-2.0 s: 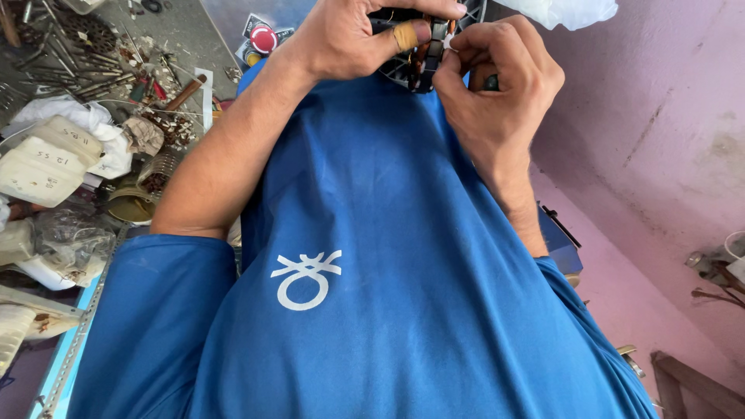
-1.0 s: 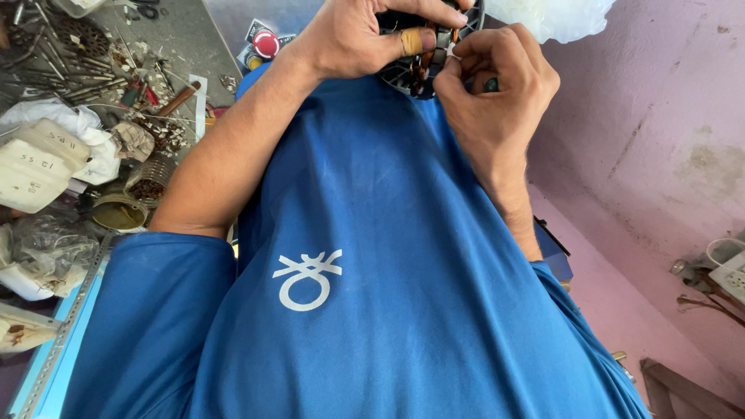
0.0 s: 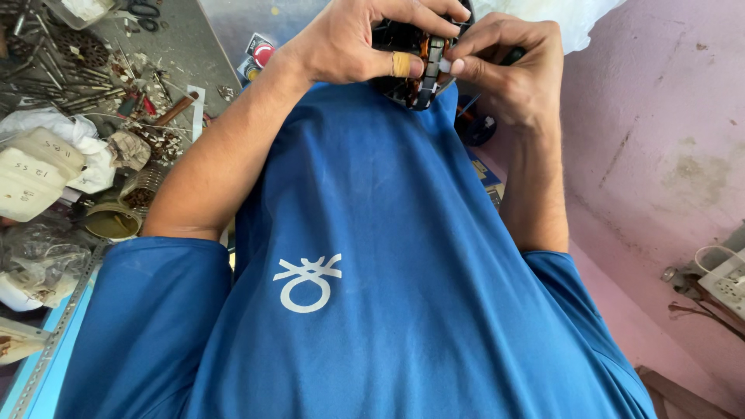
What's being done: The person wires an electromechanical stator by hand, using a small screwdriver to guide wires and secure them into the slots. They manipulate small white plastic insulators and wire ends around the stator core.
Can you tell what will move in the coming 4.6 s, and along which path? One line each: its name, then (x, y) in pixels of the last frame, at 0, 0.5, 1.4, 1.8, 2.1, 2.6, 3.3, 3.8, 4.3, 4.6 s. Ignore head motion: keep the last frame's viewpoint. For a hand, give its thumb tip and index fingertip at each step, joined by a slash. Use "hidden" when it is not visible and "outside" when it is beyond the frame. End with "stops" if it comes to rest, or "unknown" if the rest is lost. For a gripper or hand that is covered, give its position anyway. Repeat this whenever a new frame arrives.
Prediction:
copper-wound stator with steel shaft: (433, 61) (429, 58) (431, 39) (432, 38) (440, 39) (444, 34) (439, 53) (440, 55) stops
green-handled screwdriver: (511, 58) (504, 48) (515, 57) (528, 51) (502, 71) (510, 70) (508, 40) (506, 38) (505, 35) (501, 41)
left hand: (424, 72)/(451, 30) (421, 75)/(447, 30) (422, 61)/outside (435, 115)/outside (434, 109)/outside (447, 107)/outside (440, 16)/outside (446, 19)/outside (441, 15)/(434, 5) (432, 20)/(425, 11)
right hand: (448, 62)/(457, 53) (435, 55)/(452, 43) (482, 50)/(507, 24) (553, 50)/(560, 34) (523, 56)/(536, 29) (530, 47)/(548, 20) (463, 28)/(482, 4) (472, 40)/(490, 0) (475, 32)/outside (471, 36)/(485, 7)

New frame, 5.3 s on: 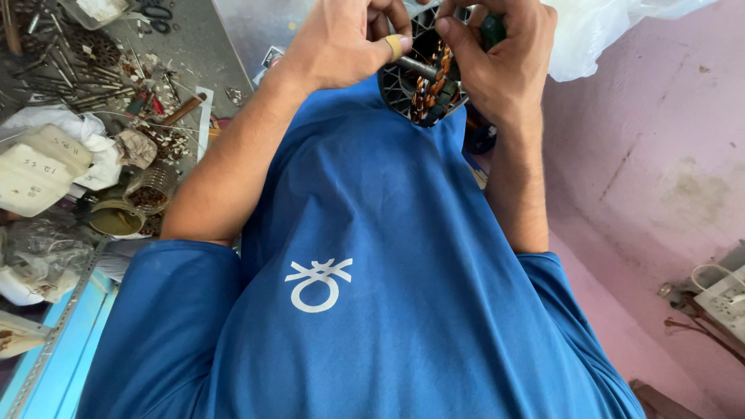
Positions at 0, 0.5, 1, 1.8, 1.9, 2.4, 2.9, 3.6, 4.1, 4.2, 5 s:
copper-wound stator with steel shaft: (440, 77) (444, 58) (444, 58) (448, 52) (445, 51) (454, 61) (455, 66) (452, 64) (456, 65) (460, 62) (453, 70)
green-handled screwdriver: (491, 31) (526, 21) (552, 80) (565, 86) (561, 107) (495, 149) (505, 141) (564, 80) (552, 42) (555, 60) (589, 76)
left hand: (407, 43)/(405, 34) (331, 23)/(330, 19) outside (458, 113)/outside (453, 113)/outside (443, 73)/(488, 33) (454, 75)/(482, 54) (455, 60)/(483, 44) (463, 68)/(486, 40) (467, 67)/(491, 32) (451, 63)/(482, 0)
right hand: (448, 20)/(458, 11) outside (521, 75)/(561, 34) (559, 82)/(623, 64) (531, 96)/(631, 92) (473, 116)/(525, 167) (491, 115)/(531, 165) (521, 66)/(640, 72) (516, 48)/(595, 19) (508, 62)/(578, 55) outside

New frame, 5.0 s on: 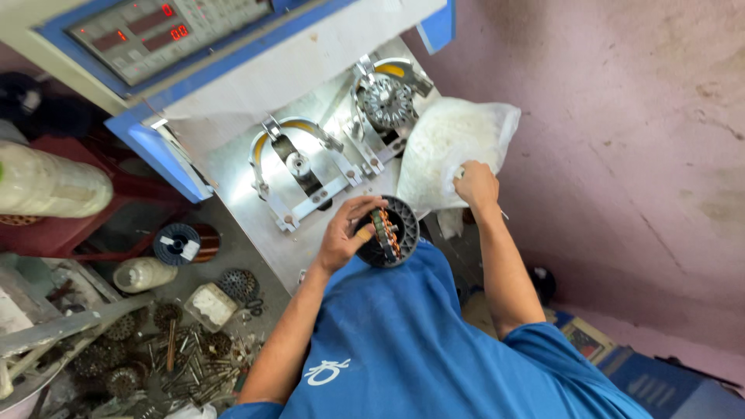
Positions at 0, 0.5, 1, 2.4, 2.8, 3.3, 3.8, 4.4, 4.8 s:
copper-wound stator with steel shaft: (385, 233) (381, 237) (380, 229) (383, 210) (384, 221) (386, 222) (386, 223) (381, 226) (380, 227)
green-handled screwdriver: (498, 207) (480, 178) (442, 222) (424, 249) (427, 235) (423, 241) (424, 237) (411, 232) (423, 215)
small white plastic insulator: hidden (467, 177) (404, 213) (393, 236) (397, 223) (396, 222) (395, 223) (393, 227) (395, 229)
left hand: (376, 228)/(373, 198) (372, 226)/(378, 201) (400, 215)/(398, 208) (389, 234)/(385, 230) (379, 224)/(383, 198) (390, 230)/(391, 212) (390, 231)/(390, 215) (385, 226)/(388, 216) (381, 231)/(387, 212)
right hand: (456, 177)/(459, 168) (467, 178)/(473, 177) (411, 214)/(411, 209) (398, 235)/(399, 228) (400, 225)/(403, 219) stops

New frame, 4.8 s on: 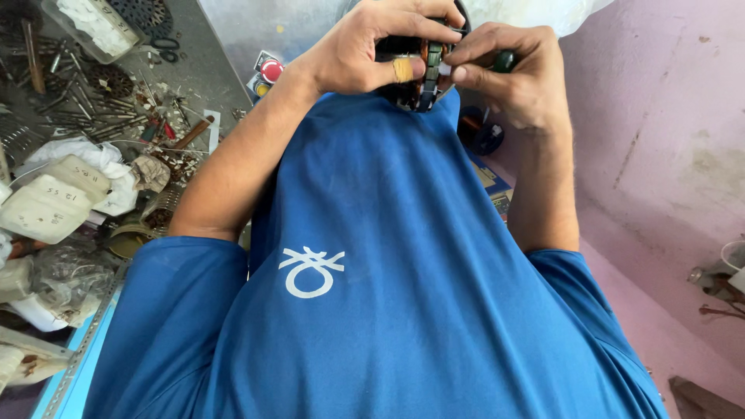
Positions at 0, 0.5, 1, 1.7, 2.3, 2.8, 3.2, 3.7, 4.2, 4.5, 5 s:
copper-wound stator with steel shaft: (432, 65) (430, 71) (425, 71) (430, 73) (438, 65) (440, 61) (440, 52) (442, 56) (449, 54) (446, 54) (447, 61)
green-handled screwdriver: (501, 65) (492, 66) (484, 54) (493, 63) (513, 55) (518, 83) (486, 125) (473, 125) (540, 77) (530, 60) (507, 63)
left hand: (424, 68)/(452, 39) (422, 82)/(447, 45) (414, 98)/(446, 46) (430, 74)/(446, 49) (435, 102)/outside (427, 111)/(481, 8) (416, 60)/(458, 22) (426, 65)/(454, 40) (431, 51)/(465, 34) (436, 56)/(459, 39) (435, 60)/(458, 42)
right hand: (450, 71)/(455, 60) (442, 70)/(451, 61) (439, 71)/(449, 60) (440, 75)/(455, 62) (478, 58)/(511, 16) (509, 77)/(570, 62) (462, 101)/(526, 133) (458, 89)/(489, 120) (511, 63)/(572, 79) (500, 50)/(567, 55) (479, 57)/(527, 56)

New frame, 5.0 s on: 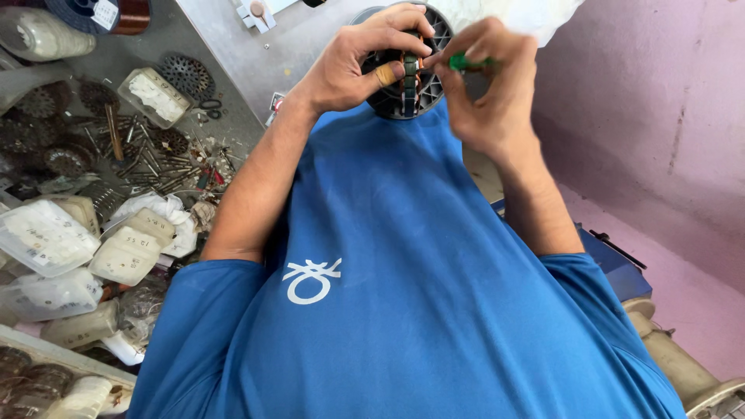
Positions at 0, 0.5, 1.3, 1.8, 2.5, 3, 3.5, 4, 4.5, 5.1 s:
copper-wound stator with steel shaft: (411, 72) (413, 61) (411, 55) (426, 63) (443, 58) (443, 58) (443, 58) (443, 58) (427, 64) (422, 76)
green-handled screwdriver: (463, 63) (587, 24) (555, 32) (574, 35) (523, 109) (510, 112) (501, 97) (480, 121) (480, 115) (471, 125)
small white plastic insulator: hidden hidden hidden outside (469, 77) (462, 81) (454, 76) (438, 90) (438, 78) (438, 82)
left hand: (408, 74)/(423, 53) (402, 64)/(426, 42) (391, 53)/(414, 24) (407, 58)/(436, 33) (460, 78)/(461, 66) (451, 78)/(456, 78) (441, 83)/(446, 68) (429, 86)/(429, 83) (408, 83)/(444, 28) (415, 92)/(436, 66)
right hand: (440, 63)/(475, 53) (580, 10)/(571, 1) outside outside (479, 78)/(485, 71) (471, 82)/(476, 73) (461, 75)/(469, 65) (446, 90)/(455, 81) (444, 83)/(453, 76) (438, 87)/(450, 85)

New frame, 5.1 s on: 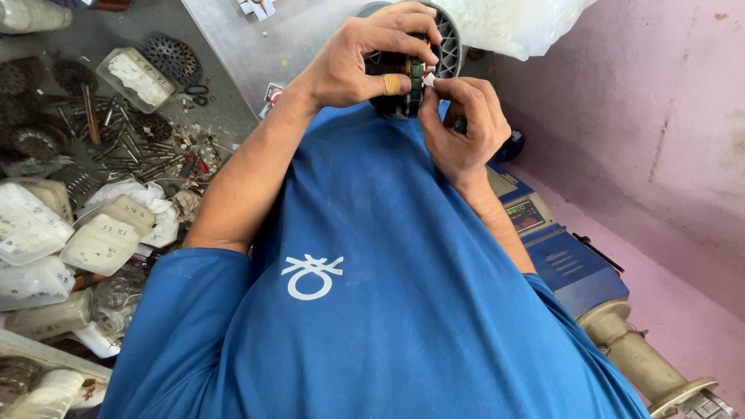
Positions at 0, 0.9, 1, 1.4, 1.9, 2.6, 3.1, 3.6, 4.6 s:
copper-wound stator with steel shaft: (416, 72) (412, 73) (412, 74) (413, 72) (414, 77) (403, 80) (412, 66) (418, 68) (424, 72)
green-handled screwdriver: (460, 123) (457, 107) (458, 114) (469, 98) (483, 77) (473, 62) (493, 57) (503, 75) (463, 115)
left hand: (407, 89)/(428, 64) (408, 72)/(429, 58) (410, 76)/(431, 60) (411, 76)/(431, 59) (410, 92)/(432, 56) (404, 96)/(428, 53) (416, 117)/(443, 3) (423, 112)/(448, 14) (412, 87)/(430, 62)
right hand: (430, 85)/(441, 83) (429, 83)/(435, 79) (430, 84)/(435, 81) (424, 86)/(428, 78) (432, 85)/(439, 72) (419, 78)/(432, 66) (454, 62)/(475, 30) (506, 67)/(537, 60) (439, 97)/(480, 125)

